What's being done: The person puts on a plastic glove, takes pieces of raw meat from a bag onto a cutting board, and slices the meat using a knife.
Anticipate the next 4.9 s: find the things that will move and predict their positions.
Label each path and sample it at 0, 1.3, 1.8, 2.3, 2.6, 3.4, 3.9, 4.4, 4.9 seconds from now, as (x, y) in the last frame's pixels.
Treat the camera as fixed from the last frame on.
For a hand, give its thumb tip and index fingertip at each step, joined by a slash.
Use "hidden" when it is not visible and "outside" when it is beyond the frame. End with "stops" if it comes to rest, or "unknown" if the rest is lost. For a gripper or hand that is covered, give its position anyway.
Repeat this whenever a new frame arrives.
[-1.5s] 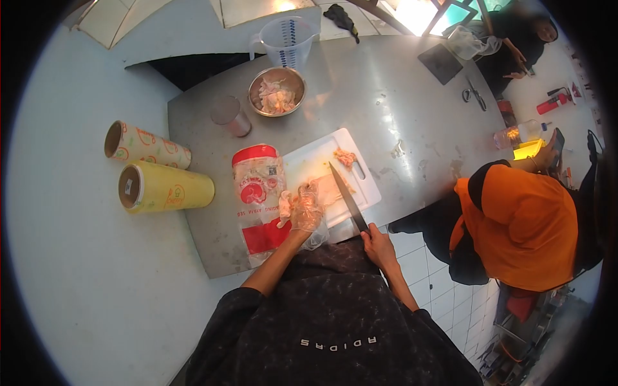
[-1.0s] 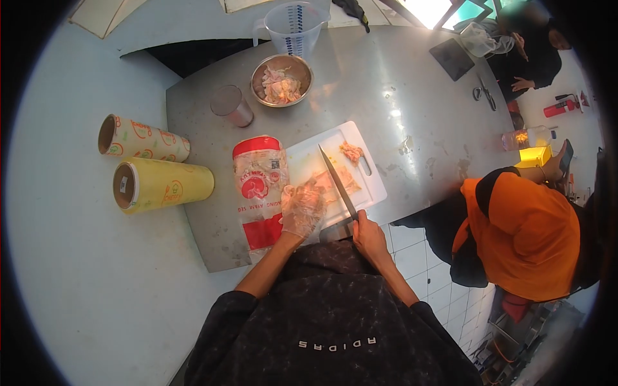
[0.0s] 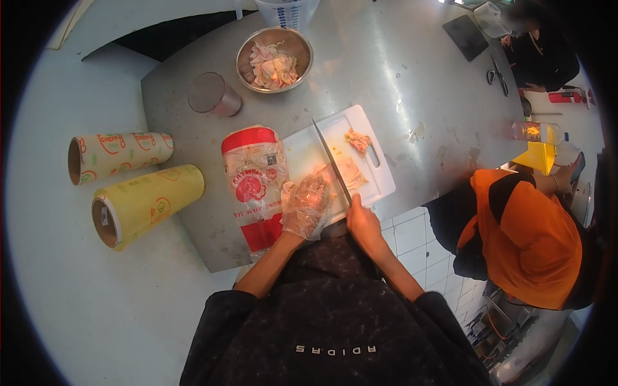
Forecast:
long kitchen knife: (335, 168) (336, 169) (341, 162) (333, 154) (360, 164) (344, 187) (330, 182) (308, 151) (316, 159)
large piece of raw chicken: (323, 181) (326, 186) (329, 185) (322, 187) (310, 193) (307, 193) (308, 189) (307, 193) (307, 194)
left hand: (317, 193)/(326, 185) (330, 203)/(322, 192) (332, 196)/(324, 184) (319, 176)/(313, 171) (313, 181)/(311, 182) (312, 198)/(310, 197) (319, 197)/(318, 191) (297, 187)/(310, 195) (293, 183)/(306, 186)
right hand: (349, 209)/(354, 203) (350, 210)/(354, 199) (352, 202)/(357, 196) (347, 192)/(352, 184) (369, 202)/(375, 200) (364, 222)/(370, 218) (355, 217)/(360, 213) (337, 192)/(336, 184) (341, 200)/(341, 193)

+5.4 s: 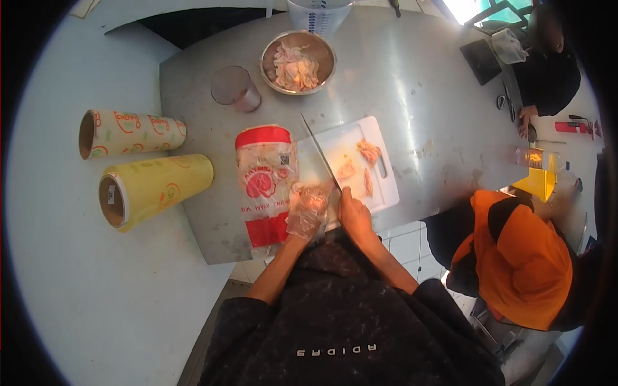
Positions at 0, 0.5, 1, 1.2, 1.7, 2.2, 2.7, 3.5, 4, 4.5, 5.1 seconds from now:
long kitchen knife: (324, 159) (322, 151) (331, 167) (364, 171) (394, 195) (378, 217) (379, 212) (372, 205) (379, 201) (376, 195) (382, 196)
large piece of raw chicken: (315, 197) (313, 196) (312, 197) (309, 199) (302, 204) (302, 204) (302, 204) (334, 180) (325, 189) (336, 190) (335, 178)
small chunk of raw chicken: (346, 171) (346, 171) (346, 171) (346, 171) (345, 168) (326, 91) hidden hidden hidden hidden hidden
thin strip of raw chicken: (368, 180) (368, 180) (368, 180) (368, 180) (368, 180) (368, 180) (352, 184) hidden hidden hidden hidden
left hand: (301, 180)/(316, 185) (300, 186)/(318, 189) (322, 198)/(320, 193) (339, 197)/(337, 193) (348, 179)/(350, 169) (323, 102)/(324, 93) (353, 193)/(346, 186) (346, 175)/(343, 175) (319, 215)/(322, 211) (335, 199)/(329, 192) (342, 180)/(337, 179)
right hand: (340, 196)/(343, 188) (339, 195)/(343, 189) (346, 206)/(351, 202) (367, 210)/(373, 208) (393, 235)/(398, 235) (384, 252)/(391, 251) (385, 251)/(389, 247) (379, 243)/(384, 240) (385, 242)/(390, 239) (385, 235)/(390, 235) (385, 235)/(389, 235)

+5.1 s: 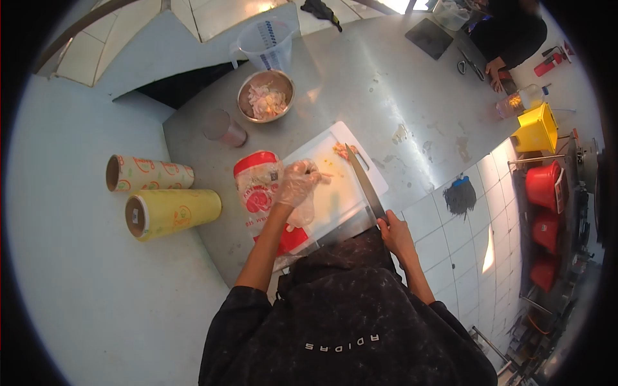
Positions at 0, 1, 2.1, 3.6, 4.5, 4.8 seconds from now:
long kitchen knife: (367, 185) (347, 196) (345, 197) (340, 188) (357, 188) (350, 194)
large piece of raw chicken: (312, 176) (300, 210) (310, 187) (304, 184) (299, 179) (327, 172)
left hand: (317, 175)/(314, 176) (302, 211)/(298, 202) (313, 188)/(309, 184) (300, 181)/(297, 182) (305, 171)/(304, 178) (315, 180)/(315, 182)
right hand: (380, 221)/(386, 220) (369, 230)/(374, 226) (369, 226)/(372, 223) (364, 219)/(367, 214) (372, 223)/(378, 223) (370, 227)/(376, 227)

